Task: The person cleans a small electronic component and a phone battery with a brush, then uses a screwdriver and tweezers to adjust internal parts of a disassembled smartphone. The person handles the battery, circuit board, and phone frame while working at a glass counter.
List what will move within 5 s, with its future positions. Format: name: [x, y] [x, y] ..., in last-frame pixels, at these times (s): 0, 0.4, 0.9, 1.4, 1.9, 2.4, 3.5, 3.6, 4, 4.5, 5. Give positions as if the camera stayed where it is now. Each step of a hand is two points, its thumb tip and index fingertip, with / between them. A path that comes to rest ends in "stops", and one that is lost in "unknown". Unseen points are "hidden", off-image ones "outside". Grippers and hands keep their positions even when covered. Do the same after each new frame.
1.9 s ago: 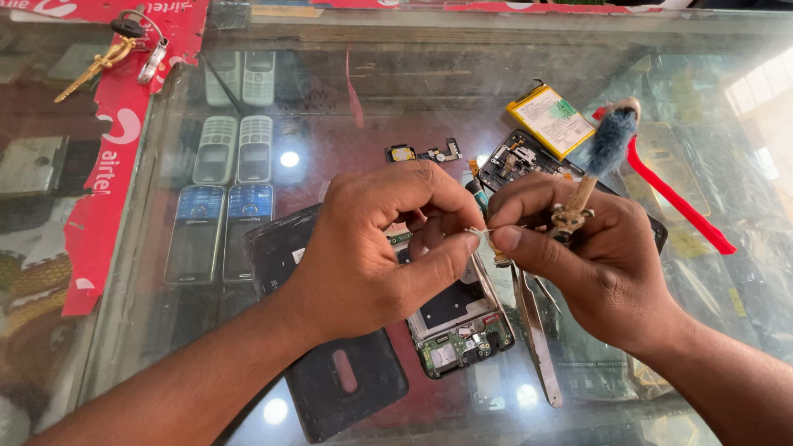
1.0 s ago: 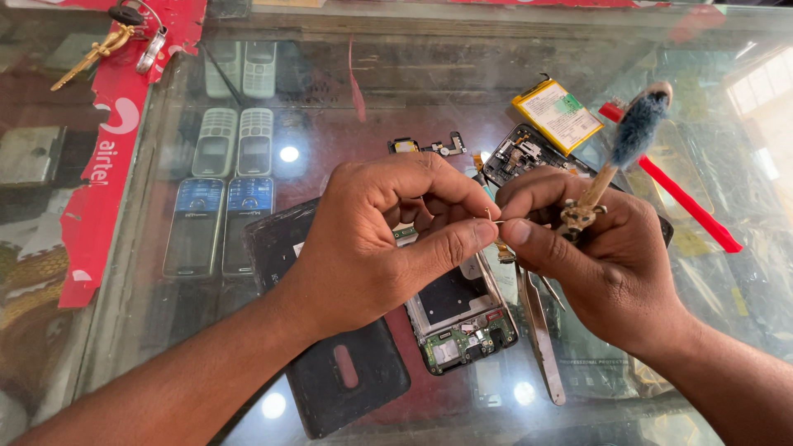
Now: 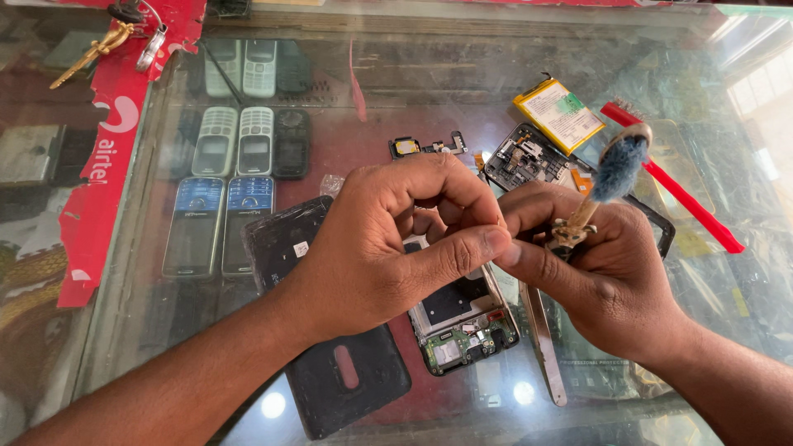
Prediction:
toothbrush with blue bristles: [577, 219] [574, 222] [667, 88] [547, 180] [519, 206] stops
green and white screwdriver: [515, 237] [515, 237] [515, 237] [515, 237] [515, 237] hidden [614, 164] [611, 169] [612, 169] [610, 191] [612, 208]
tiny component with thin wires: [506, 230] [505, 230] [493, 213] [468, 187] [464, 215] [483, 229] [480, 210] [480, 208] [481, 205] [475, 199] [469, 193]
left hand: [498, 245]/[490, 236] [499, 251]/[488, 237] [482, 222]/[483, 216] [464, 193]/[474, 194] [458, 222]/[459, 218] [474, 240]/[477, 240] [471, 224]/[476, 218] [472, 226]/[474, 220] [475, 221]/[474, 221] [476, 215]/[467, 221] [461, 208]/[455, 212]
right hand: [503, 251]/[499, 248] [501, 253]/[498, 251] [635, 112]/[596, 129] [551, 184]/[568, 184] [516, 214]/[548, 211] [503, 241]/[517, 205] [655, 181]/[636, 182] [656, 182]/[636, 183] [665, 179]/[635, 187] [675, 187]/[640, 196] [687, 195]/[653, 201]

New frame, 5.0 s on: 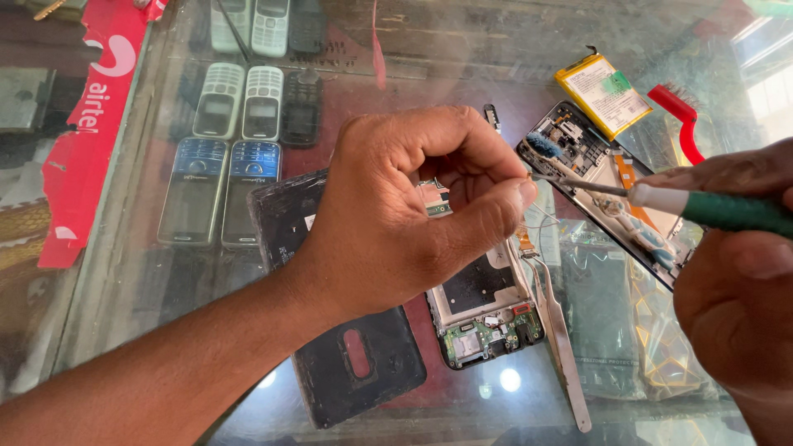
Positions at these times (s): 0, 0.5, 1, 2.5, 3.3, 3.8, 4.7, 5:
green and white screwdriver: [716, 209] [707, 215] [702, 217] [746, 169] [632, 210] [634, 207] [624, 208] [612, 211]
tiny component with thin wires: [530, 176] [528, 176] [527, 177] [533, 170] [551, 209] [549, 208] [547, 219] [554, 221]
left hand: [519, 193]/[510, 197] [521, 198]/[509, 197] [516, 195]/[501, 201] [528, 186]/[514, 194] [536, 207]/[533, 200] [539, 203]/[532, 202] [526, 212]/[528, 209] [556, 214]/[548, 205]
right hand: [780, 202]/[723, 206] [752, 232]/[749, 204] [750, 237]/[700, 221] [744, 238]/[718, 193] [573, 221]/[624, 191] [573, 218]/[624, 192] [564, 223]/[621, 189] [568, 239]/[611, 196]

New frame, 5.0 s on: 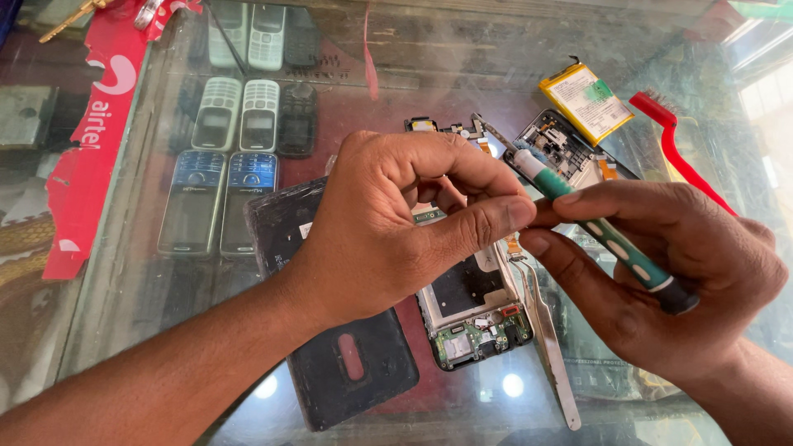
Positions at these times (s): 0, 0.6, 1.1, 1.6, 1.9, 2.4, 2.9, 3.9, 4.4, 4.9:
green and white screwdriver: [579, 209] [608, 207] [678, 228] [675, 219] [689, 200] [653, 194] [665, 177] [651, 151] [546, 238] [579, 237]
tiny component with thin wires: [530, 221] [527, 189] [519, 184] [515, 179] [515, 171] [502, 166] [498, 142] [492, 144] [484, 152] [517, 258]
left hand: [527, 213]/[522, 206] [529, 209]/[514, 202] [522, 203]/[507, 195] [520, 202]/[507, 197] [514, 181]/[512, 182] [495, 158]/[509, 153] [497, 156]/[506, 156] [479, 160]/[475, 162] [476, 164]/[465, 177] [509, 276]/[499, 268]
right hand: [547, 238]/[584, 195] [593, 226]/[620, 202] [783, 293]/[718, 244] [783, 276]/[713, 234] outside/[727, 206] [727, 229]/[700, 205] [730, 219]/[709, 197] [662, 193]/[674, 169] [591, 271]/[559, 267] [553, 241]/[521, 219]

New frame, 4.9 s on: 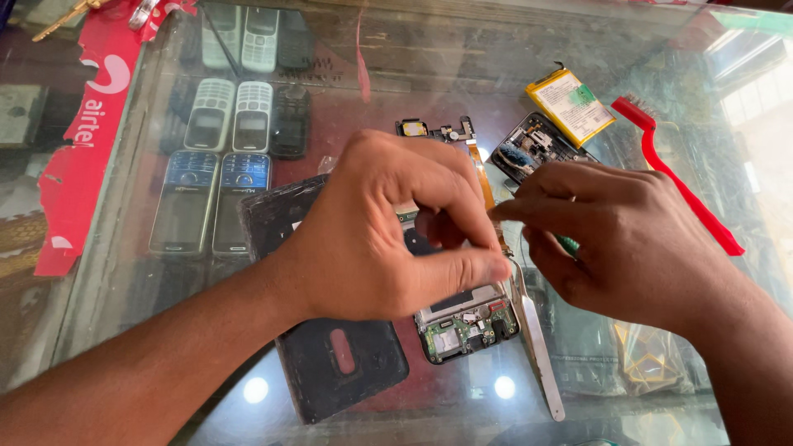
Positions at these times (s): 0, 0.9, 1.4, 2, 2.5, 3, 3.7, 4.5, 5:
orange ribbon cable: [589, 176] [589, 176] [589, 176] [589, 176] [589, 176] [606, 183] [627, 174] [625, 174] [584, 163]
opened smartphone body with circuit boards: [456, 301] [443, 248] [437, 246] stops
left hand: [498, 272]/[488, 264] [367, 255]/[406, 259] [411, 225]/[410, 219] [404, 140]/[412, 109] [409, 149]/[417, 132] [410, 151]/[419, 129] [412, 144]/[413, 121] stops
right hand: [542, 239]/[511, 217] [515, 276]/[489, 277] [509, 289]/[487, 282] [736, 14]/[713, 18] [598, 154]/[616, 144] [614, 170]/[614, 156] [626, 137]/[607, 115] [614, 137]/[604, 121] [593, 119]/[585, 106]

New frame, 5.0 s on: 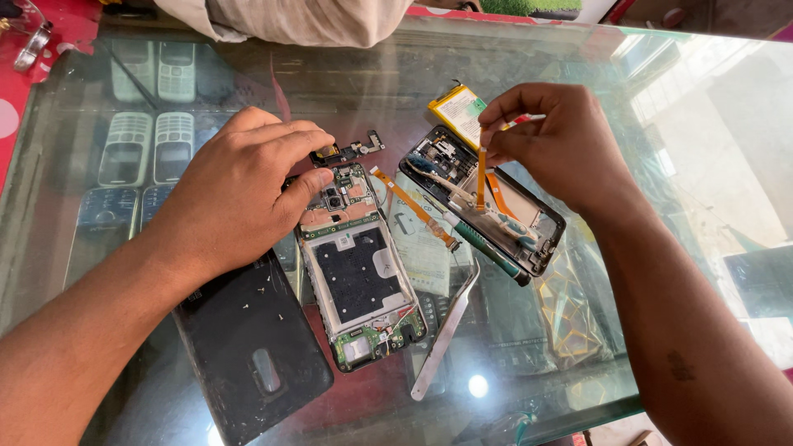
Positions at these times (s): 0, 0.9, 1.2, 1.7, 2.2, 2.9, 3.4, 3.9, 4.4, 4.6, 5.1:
yellow-edged phone battery: [461, 115] [461, 115] [468, 118] [472, 114] [406, 169] [395, 244] [333, 255] [278, 266] [138, 249] [195, 301] [208, 260]
orange ribbon cable: [482, 177] [472, 197] stops
left hand: [324, 176]/[324, 146] [318, 169]/[324, 146] [316, 166]/[324, 143] [321, 174]/[324, 139] [389, 198]/[399, 163] [383, 236]/[365, 228] [363, 254]/[332, 203] [307, 257]/[295, 200] outside/[158, 124] outside/[274, 175] outside/[259, 140]
right hand: [493, 135]/[485, 124] [499, 138]/[499, 118] [466, 151]/[496, 106] [477, 147]/[506, 94] [406, 219]/[460, 120] [605, 130]/[594, 102] [620, 330]/[624, 313] [622, 215]/[622, 203] [451, 379]/[460, 353] [449, 380]/[459, 345] [465, 377]/[476, 345]

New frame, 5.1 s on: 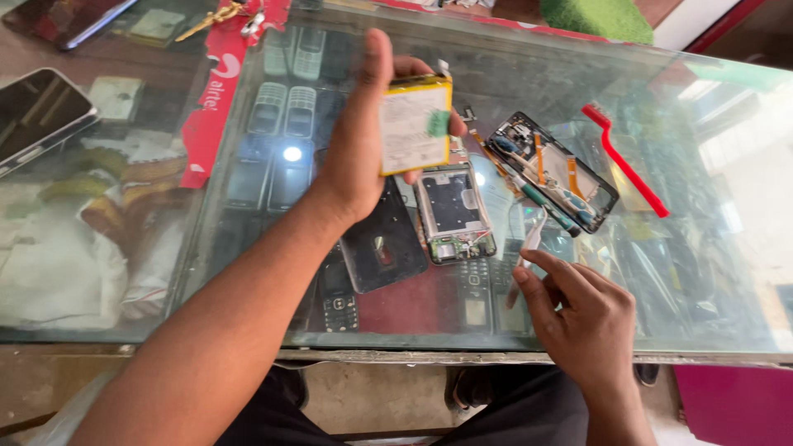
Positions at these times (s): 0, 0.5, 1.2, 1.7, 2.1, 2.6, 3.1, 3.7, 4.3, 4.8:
toothbrush with blue bristles: [544, 178] [544, 178] [544, 178] [562, 177] [575, 188] [585, 176] [582, 196] [546, 229] [656, 189] [557, 322]
yellow-edged phone battery: [414, 125] [379, 98] [419, 127] [423, 129] [427, 140] [433, 147] [437, 148] [435, 141] [439, 197] [469, 274]
orange ribbon cable: [540, 159] [540, 159] [540, 159] [540, 159] [542, 176] [545, 206] [533, 206] stops
left hand: [365, 39]/[430, 80] [291, 10]/[378, 47] [370, 38]/[435, 88] [379, 44]/[440, 86] [384, 59]/[447, 102] [392, 63]/[456, 105] [395, 65]/[459, 103] [398, 57]/[456, 102] [398, 126]/[453, 152] [427, 237]/[487, 243]
right hand: [520, 271]/[530, 251] [571, 244]/[576, 220] [562, 203]/[565, 179] [590, 191]/[580, 176] [604, 195]/[594, 186] [585, 195]/[595, 169] [569, 206]/[584, 186] [561, 239]/[547, 205] [666, 202]/[655, 173] [569, 354]/[577, 314]

